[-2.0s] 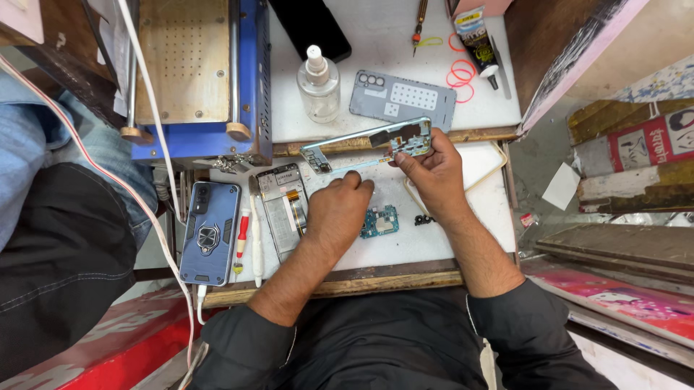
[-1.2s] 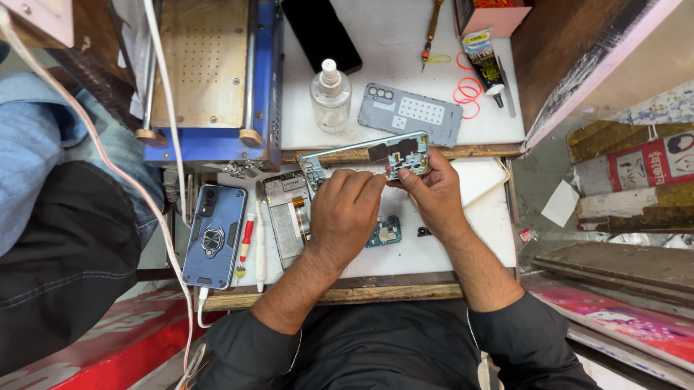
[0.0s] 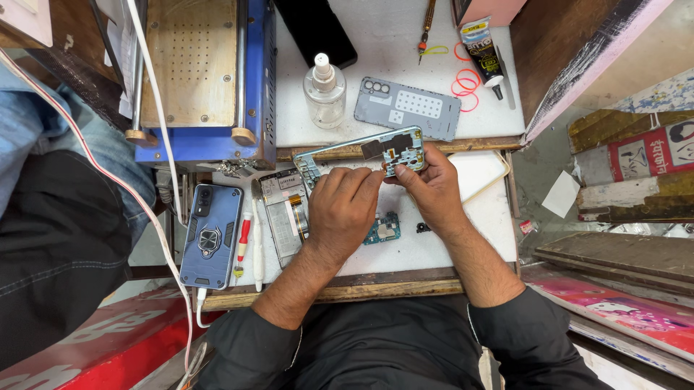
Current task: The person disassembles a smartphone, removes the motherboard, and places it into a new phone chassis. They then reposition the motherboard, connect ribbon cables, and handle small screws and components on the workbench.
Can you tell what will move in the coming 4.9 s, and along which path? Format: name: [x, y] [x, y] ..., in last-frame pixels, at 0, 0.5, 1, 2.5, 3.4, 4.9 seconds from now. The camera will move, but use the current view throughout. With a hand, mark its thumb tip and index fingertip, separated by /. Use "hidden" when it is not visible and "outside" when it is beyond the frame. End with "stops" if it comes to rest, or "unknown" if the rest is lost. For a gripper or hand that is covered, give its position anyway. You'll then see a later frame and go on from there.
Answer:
light blue phone midframe: [360, 158] [361, 161] [359, 160] [378, 157] [372, 167] [377, 177]
left hand: [378, 181]/[379, 170] [375, 187]/[381, 174] [371, 190]/[379, 173] [372, 187]/[366, 167] [365, 184]/[367, 179] [384, 189]/[379, 184]
right hand: [399, 167]/[399, 152] [399, 168]/[398, 153] [394, 171]/[399, 148] [394, 180]/[404, 157] [384, 186]/[399, 146] [392, 189]/[401, 144]

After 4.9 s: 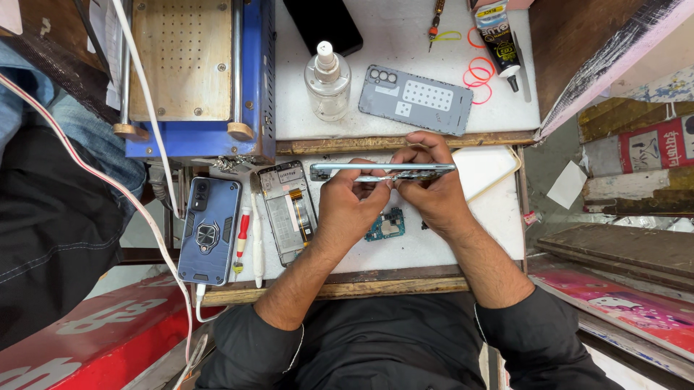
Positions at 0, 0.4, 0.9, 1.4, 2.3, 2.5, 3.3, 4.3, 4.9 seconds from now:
light blue phone midframe: [382, 171] [371, 174] [364, 164] [366, 157] stops
phone chassis with orange ribbon cable: [290, 212] [290, 212] [290, 212] [290, 218] [309, 227] [315, 232] [338, 236] stops
left hand: [389, 184]/[383, 179] [387, 178]/[378, 176] [360, 193]/[356, 165] [272, 251]/[264, 233] [336, 266]/[331, 249] [342, 271]/[337, 253] [352, 280]/[347, 260] [285, 210]/[288, 195] [301, 240]/[303, 223]
right hand: [397, 184]/[407, 138] [393, 186]/[396, 145] [400, 167]/[400, 152] [403, 165]/[410, 135] [407, 161]/[416, 136] [419, 157]/[421, 143] [466, 156]/[458, 153] [456, 155]/[453, 152] [464, 154]/[458, 150]

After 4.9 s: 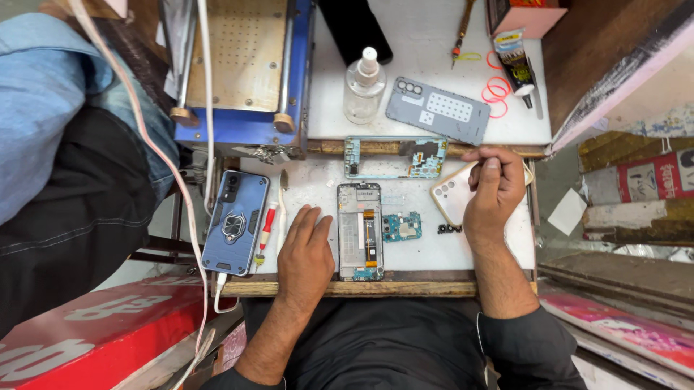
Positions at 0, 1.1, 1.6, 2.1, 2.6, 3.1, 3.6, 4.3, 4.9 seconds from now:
teal motherboard: [401, 226] [401, 226] [401, 226] [408, 229] [358, 195] stops
left hand: [321, 233]/[326, 216] [330, 235]/[330, 218] [370, 242]/[370, 223] [399, 240]/[412, 215] [352, 215]/[355, 179] [355, 215]/[362, 180] [353, 213]/[359, 177] [334, 222]/[348, 202] [346, 231]/[366, 208]
right hand: [492, 159]/[485, 155] [477, 160]/[490, 155] [481, 161]/[487, 159] [479, 159]/[486, 155] [401, 198]/[398, 184] [401, 207]/[394, 195] [409, 196]/[402, 181] [392, 211]/[378, 200] [393, 212]/[376, 201]

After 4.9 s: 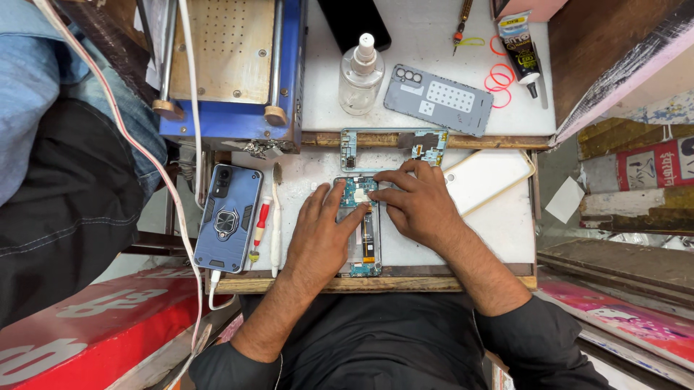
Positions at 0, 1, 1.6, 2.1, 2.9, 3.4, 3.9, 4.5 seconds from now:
phone in blue ring-stand case: [228, 218] [179, 245] [184, 246] [196, 240] [215, 213] stops
left hand: [342, 226]/[363, 203] [139, 259]/[195, 218] [145, 261]/[198, 216] [163, 250]/[205, 212] [242, 229]/[211, 200] [290, 235]/[283, 220] [361, 248]/[359, 233] [368, 216]/[369, 206]
right hand: [391, 206]/[373, 196] [393, 206]/[372, 196] [393, 205]/[372, 197] [393, 207]/[373, 197] [405, 198]/[387, 190] [493, 159]/[483, 156] [496, 160]/[493, 156] [392, 206]/[384, 195]

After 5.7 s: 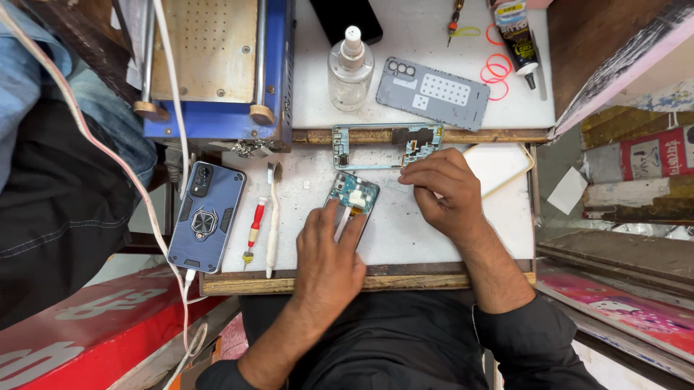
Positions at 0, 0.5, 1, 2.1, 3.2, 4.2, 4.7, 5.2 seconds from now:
teal motherboard: [355, 193] [371, 198] [378, 196] [380, 203] stops
left hand: [352, 256]/[358, 212] [334, 259]/[352, 226] [365, 236]/[374, 218] [366, 235]/[353, 194] [371, 232]/[360, 186] stops
right hand: [421, 183]/[405, 179] [386, 211]/[373, 182] [386, 214]/[379, 189] [386, 221]/[382, 193] [379, 232]/[383, 194] stops

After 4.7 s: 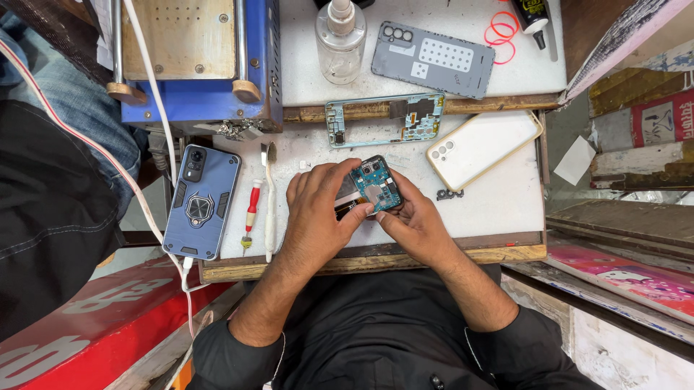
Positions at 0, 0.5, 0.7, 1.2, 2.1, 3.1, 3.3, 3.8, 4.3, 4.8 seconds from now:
left hand: [372, 210]/[357, 162] [369, 210]/[358, 161] [368, 211]/[357, 161] [371, 211]/[358, 161] [370, 210]/[360, 162] [371, 214]/[359, 162] [370, 213]/[360, 160] [373, 214]/[361, 160] [368, 222]/[374, 209] [360, 222]/[373, 209]

